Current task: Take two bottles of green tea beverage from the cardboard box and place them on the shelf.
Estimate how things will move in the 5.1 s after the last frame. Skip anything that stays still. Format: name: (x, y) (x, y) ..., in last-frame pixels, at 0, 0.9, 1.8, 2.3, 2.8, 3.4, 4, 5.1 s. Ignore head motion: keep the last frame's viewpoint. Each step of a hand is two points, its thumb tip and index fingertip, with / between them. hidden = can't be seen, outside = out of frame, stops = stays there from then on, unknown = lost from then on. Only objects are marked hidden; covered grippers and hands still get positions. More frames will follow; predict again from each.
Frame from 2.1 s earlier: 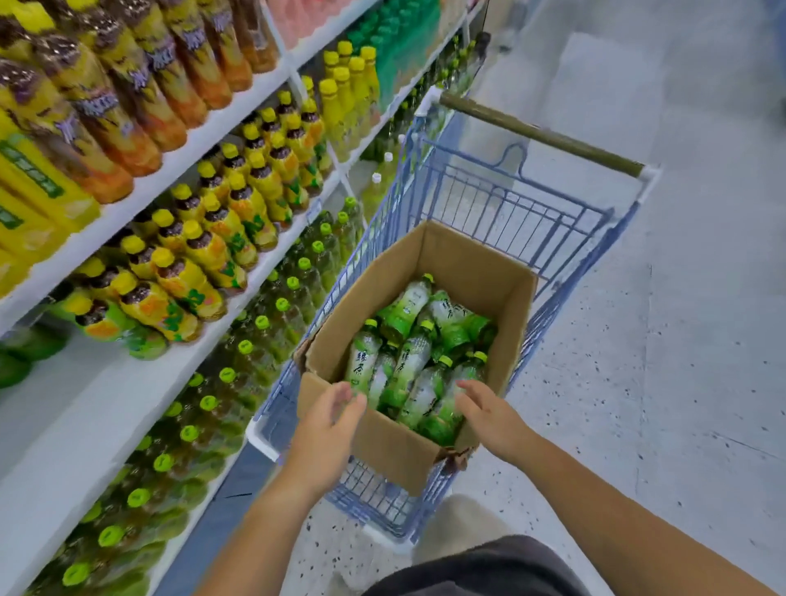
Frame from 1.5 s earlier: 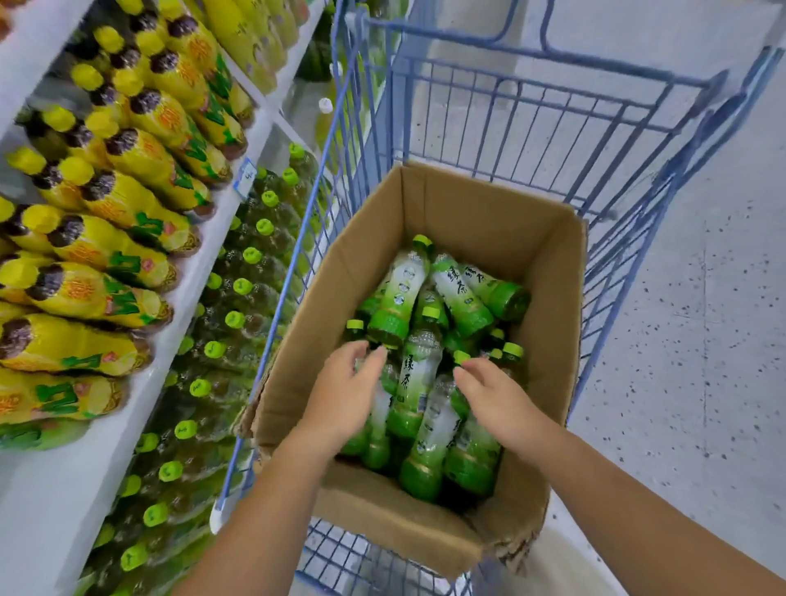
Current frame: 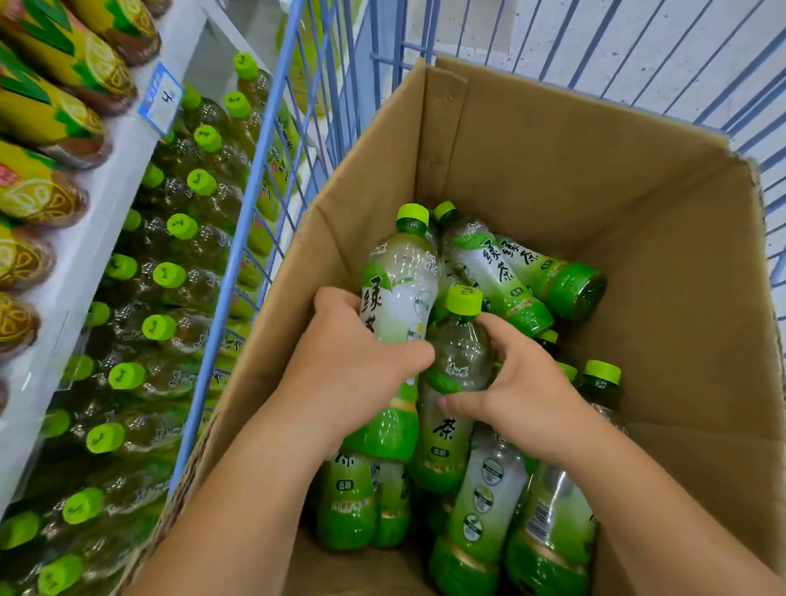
green tea bottle: (397, 329) (365, 426) outside outside outside outside outside outside
green tea bottle: (452, 387) (510, 432) hidden hidden outside outside outside outside
left hand: (432, 347)/(383, 310) (400, 454)/(362, 373) unknown
right hand: (434, 412)/(447, 330) (494, 375)/(473, 365) unknown

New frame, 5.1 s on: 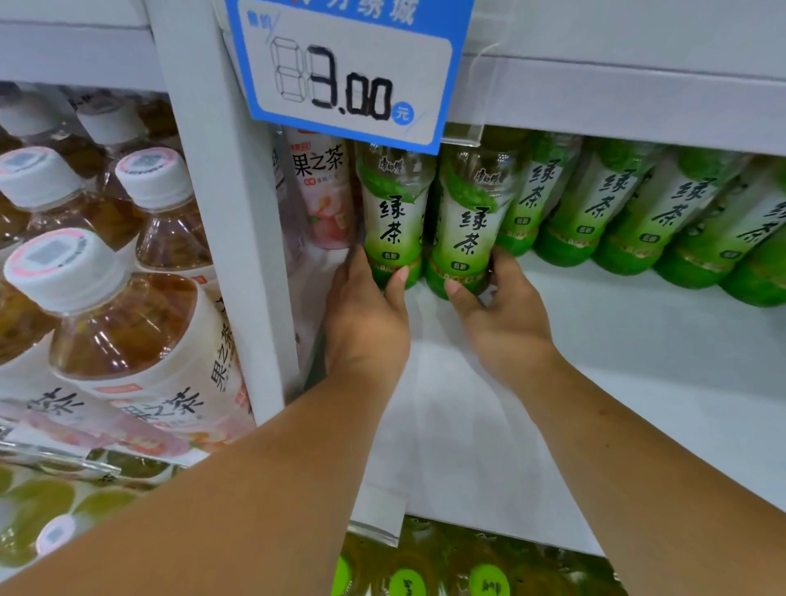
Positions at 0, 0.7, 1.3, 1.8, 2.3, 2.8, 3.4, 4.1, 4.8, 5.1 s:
green tea bottle: (393, 211) (399, 210) (398, 231) stops
green tea bottle: (472, 219) (469, 225) (481, 236) stops
left hand: (397, 269)/(369, 250) (391, 278)/(367, 257) (430, 362)/(410, 332) outside unknown
right hand: (447, 281)/(467, 241) (451, 275)/(468, 249) (556, 392)/(551, 369) outside unknown

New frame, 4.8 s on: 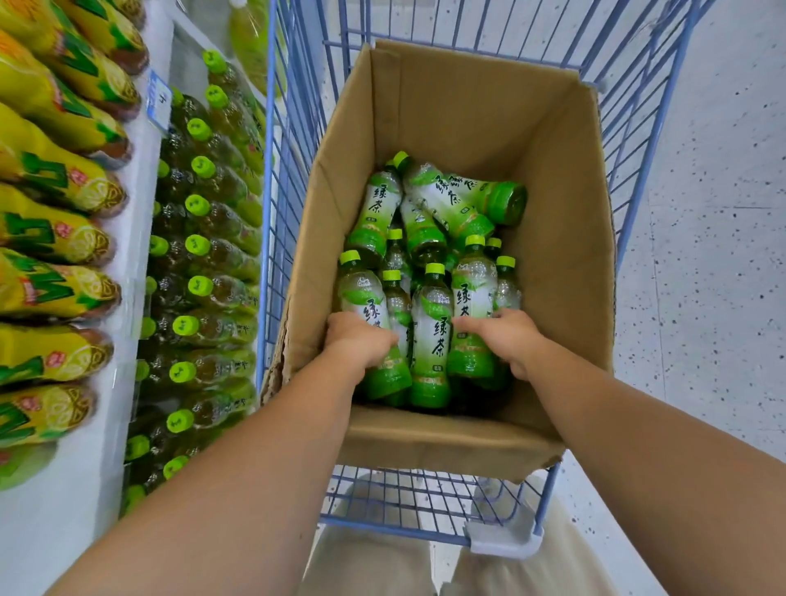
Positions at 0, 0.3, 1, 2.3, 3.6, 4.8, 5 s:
green tea bottle: (372, 324) (383, 323) (367, 306) outside outside outside outside
green tea bottle: (473, 310) (477, 327) (526, 339) hidden outside outside outside
left hand: (399, 337)/(358, 330) (406, 335)/(375, 331) (410, 376)/(388, 330) outside outside outside outside
right hand: (450, 319)/(487, 316) (453, 342)/(464, 332) (471, 341)/(493, 302) outside outside outside outside

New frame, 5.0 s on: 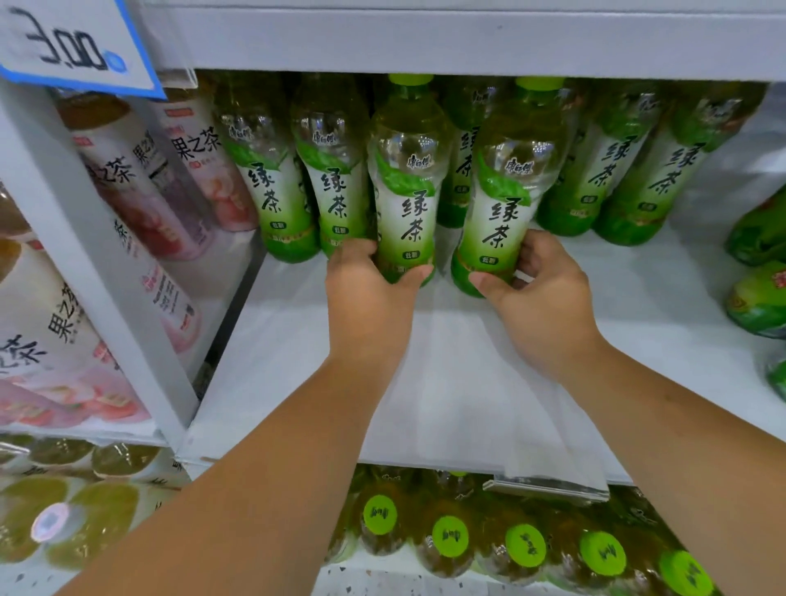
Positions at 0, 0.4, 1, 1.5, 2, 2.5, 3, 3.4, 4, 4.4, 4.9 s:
green tea bottle: (409, 184) (408, 180) (410, 180) (410, 184) (406, 213) stops
green tea bottle: (508, 192) (489, 183) (483, 184) (480, 185) (473, 214) stops
left hand: (424, 272)/(391, 255) (411, 269)/(395, 279) (409, 256)/(400, 270) (402, 259)/(398, 266) (412, 287)/(377, 266) (381, 382)/(355, 353) unknown
right hand: (470, 273)/(498, 237) (457, 257)/(483, 224) (456, 253)/(473, 222) (455, 245)/(471, 220) (474, 254)/(504, 241) (523, 349)/(534, 340) unknown

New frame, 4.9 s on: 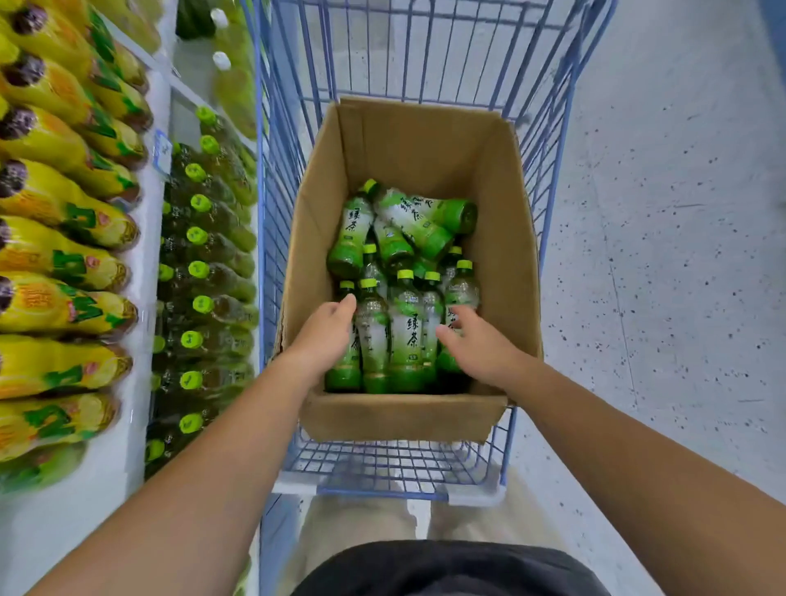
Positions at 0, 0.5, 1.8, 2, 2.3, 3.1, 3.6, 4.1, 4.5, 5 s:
green tea bottle: (372, 337) (373, 337) (384, 305) (382, 296) (373, 285) (230, 332) outside outside outside outside
green tea bottle: (407, 333) (405, 332) (437, 291) (437, 286) (438, 281) (359, 283) outside outside outside outside
left hand: (353, 289)/(352, 316) (382, 330)/(370, 336) (401, 316)/(371, 302) (398, 304)/(374, 289) (391, 296)/(370, 275) (274, 340)/(209, 320) outside outside outside outside
right hand: (434, 320)/(450, 302) (393, 332)/(422, 330) (424, 290)/(440, 283) (421, 287)/(426, 285) (422, 279)/(427, 275) (318, 292)/(327, 267) outside outside outside outside

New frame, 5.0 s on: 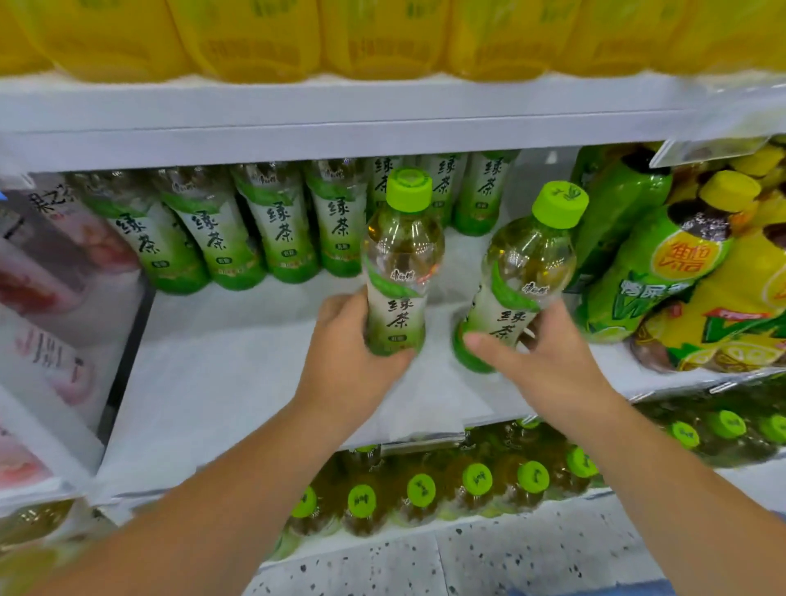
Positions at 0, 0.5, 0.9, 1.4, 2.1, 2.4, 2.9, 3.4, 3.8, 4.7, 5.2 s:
green tea bottle: (400, 268) (408, 240) (406, 218) (398, 208) (394, 212) (395, 210) (400, 212) (398, 229) stops
green tea bottle: (518, 283) (500, 245) (475, 218) (462, 204) (455, 207) (458, 207) (461, 210) (453, 221) stops
left hand: (417, 350)/(394, 301) (417, 316)/(392, 285) (416, 280)/(382, 267) (412, 263)/(383, 277) (410, 257)/(385, 279) (410, 257)/(386, 280) (405, 270)/(389, 274) (416, 300)/(400, 288) (459, 401)/(427, 374) unknown
right hand: (469, 339)/(496, 291) (464, 320)/(481, 287) (452, 277)/(466, 249) (440, 258)/(453, 234) (440, 249)/(450, 225) (446, 256)/(452, 228) (449, 259)/(451, 236) (468, 296)/(470, 288) (525, 391)/(522, 369) unknown

